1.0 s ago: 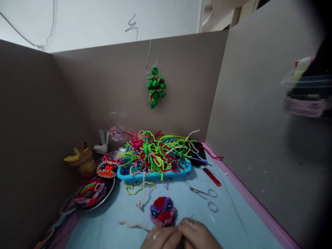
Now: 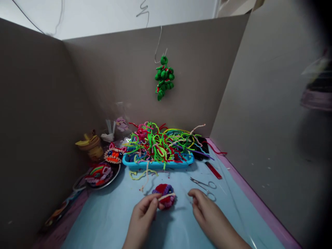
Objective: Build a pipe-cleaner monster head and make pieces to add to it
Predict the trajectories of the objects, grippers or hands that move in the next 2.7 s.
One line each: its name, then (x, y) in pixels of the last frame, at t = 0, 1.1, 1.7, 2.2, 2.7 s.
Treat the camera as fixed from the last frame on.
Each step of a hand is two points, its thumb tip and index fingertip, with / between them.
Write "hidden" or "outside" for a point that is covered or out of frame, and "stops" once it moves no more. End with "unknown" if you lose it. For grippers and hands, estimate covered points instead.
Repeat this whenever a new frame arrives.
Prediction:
pale peach pipe cleaner: (162, 199) (178, 211) (177, 215) (175, 218) (174, 221)
translucent glue stick: (190, 200) (189, 205) (189, 219) (186, 225) (182, 222)
left hand: (159, 198)/(162, 196) (175, 216)/(179, 219) (176, 220)/(178, 211) (180, 227)/(180, 220) unknown
right hand: (196, 203)/(187, 197) (187, 201)/(181, 201) (185, 218)/(174, 212) (183, 225)/(173, 221) (184, 223)/(173, 219)

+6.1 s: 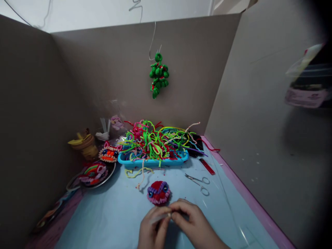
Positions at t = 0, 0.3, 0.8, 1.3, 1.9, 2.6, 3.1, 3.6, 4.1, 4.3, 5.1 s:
pale peach pipe cleaner: (170, 215) (170, 214) (170, 209) (170, 209) (169, 212) (172, 217) (174, 209) (173, 210) (172, 211) (172, 212) (167, 211)
translucent glue stick: (172, 214) (173, 214) (177, 211) (180, 211) (180, 214) (177, 216) (179, 210) (179, 211) (179, 213) (181, 214) (174, 213)
right hand: (172, 214)/(167, 215) (171, 214)/(169, 217) (174, 210)/(170, 214) (179, 213)/(169, 209) (178, 215)/(169, 214) (171, 214)/(170, 220) (176, 206)/(176, 216) (177, 208)/(175, 215) (177, 211)/(176, 217) (179, 212)/(176, 221) (176, 214)/(169, 207)

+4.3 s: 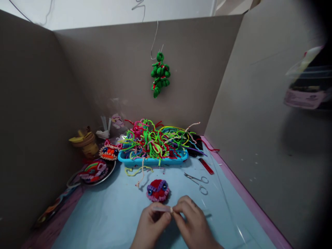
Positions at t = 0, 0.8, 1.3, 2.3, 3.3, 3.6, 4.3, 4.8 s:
pale peach pipe cleaner: (171, 210) (166, 208) (169, 212) (170, 205) (168, 210) (169, 210) (168, 211) (171, 203)
translucent glue stick: (179, 211) (173, 210) (175, 213) (177, 208) (175, 210) (176, 210) (175, 213) (178, 204)
left hand: (170, 213)/(171, 214) (166, 209)/(167, 211) (170, 213)/(172, 213) (171, 210)/(172, 211) (168, 211)/(171, 211) (169, 213)/(172, 211) (169, 213)/(171, 207) (169, 210)/(173, 209)
right hand: (177, 209)/(175, 218) (175, 211)/(169, 205) (170, 209)/(169, 216) (175, 205)/(173, 211) (173, 210)/(170, 215) (173, 210)/(173, 220) (169, 210)/(168, 217) (175, 202)/(174, 209)

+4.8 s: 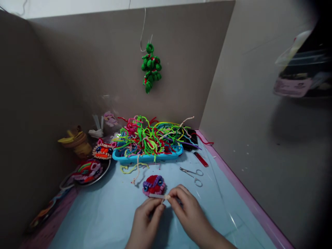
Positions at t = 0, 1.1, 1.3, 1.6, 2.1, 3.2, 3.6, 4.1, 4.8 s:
pale peach pipe cleaner: (167, 198) (166, 199) (174, 212) (168, 206) (164, 205) (162, 202) (162, 203) (164, 208) (165, 207)
translucent glue stick: (173, 199) (174, 200) (178, 210) (174, 206) (171, 207) stops
left hand: (164, 205)/(168, 204) (164, 204)/(167, 205) (173, 215)/(174, 217) (167, 208)/(169, 210) (161, 205)/(165, 207) (164, 201)/(162, 211) (162, 202)/(161, 210) (163, 207)/(163, 215) (163, 209)/(164, 214)
right hand: (170, 197)/(169, 203) (173, 198)/(169, 202) (177, 200)/(173, 210) (174, 205)/(164, 195) (166, 204)/(166, 211) (171, 204)/(166, 201) (171, 205)/(164, 202) (169, 208)/(164, 212) (165, 212)/(159, 208)

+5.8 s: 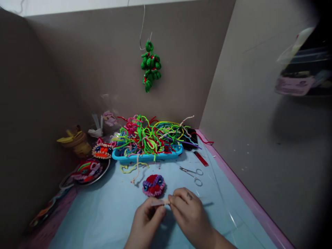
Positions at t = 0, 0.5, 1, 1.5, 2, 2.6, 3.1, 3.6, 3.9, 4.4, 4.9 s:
pale peach pipe cleaner: (167, 202) (165, 207) (167, 207) (167, 199) (169, 202) (164, 205) (166, 207) (167, 200) (166, 202) (165, 206) (165, 210)
translucent glue stick: (176, 201) (175, 207) (173, 206) (175, 200) (178, 202) (174, 205) (174, 208) (176, 202) (175, 202) (176, 205) (172, 210)
left hand: (165, 208)/(165, 211) (163, 207)/(163, 209) (162, 212)/(167, 204) (165, 206)/(166, 207) (166, 208)/(167, 207) (160, 205)/(161, 206) (159, 209)/(161, 204) (163, 206)/(164, 203) (162, 207)/(163, 201) (163, 206)/(164, 205) (161, 208)/(164, 208)
right hand: (174, 199)/(169, 205) (172, 210)/(163, 201) (167, 205)/(169, 216) (170, 198)/(167, 203) (176, 202)/(171, 206) (171, 210)/(165, 200) (168, 201)/(173, 217) (170, 200)/(169, 207) (170, 201)/(169, 205) (172, 205)/(170, 211) (166, 206)/(167, 218)

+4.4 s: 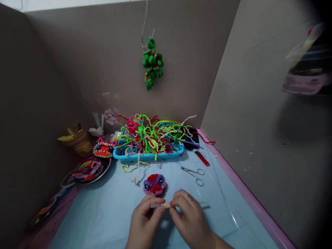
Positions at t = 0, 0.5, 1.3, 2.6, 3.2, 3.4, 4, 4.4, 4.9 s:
pale peach pipe cleaner: (166, 205) (166, 210) (167, 199) (164, 200) (167, 195) (168, 194) (169, 198) (168, 202) (165, 202)
translucent glue stick: (177, 205) (173, 209) (179, 201) (174, 202) (177, 196) (179, 195) (182, 200) (180, 202) (176, 201)
left hand: (164, 205)/(166, 204) (162, 208)/(165, 207) (164, 204)/(167, 204) (158, 202)/(161, 194) (165, 208)/(165, 196) (164, 207)/(165, 196) (166, 206)/(167, 198) (165, 205)/(166, 201) (161, 202)/(163, 202)
right hand: (174, 205)/(171, 211) (167, 205)/(168, 217) (173, 198)/(171, 205) (171, 198)/(173, 210) (173, 192)/(175, 203) (175, 191)/(174, 199) (178, 196)/(175, 201) (179, 199)/(176, 208) (170, 205)/(165, 192)

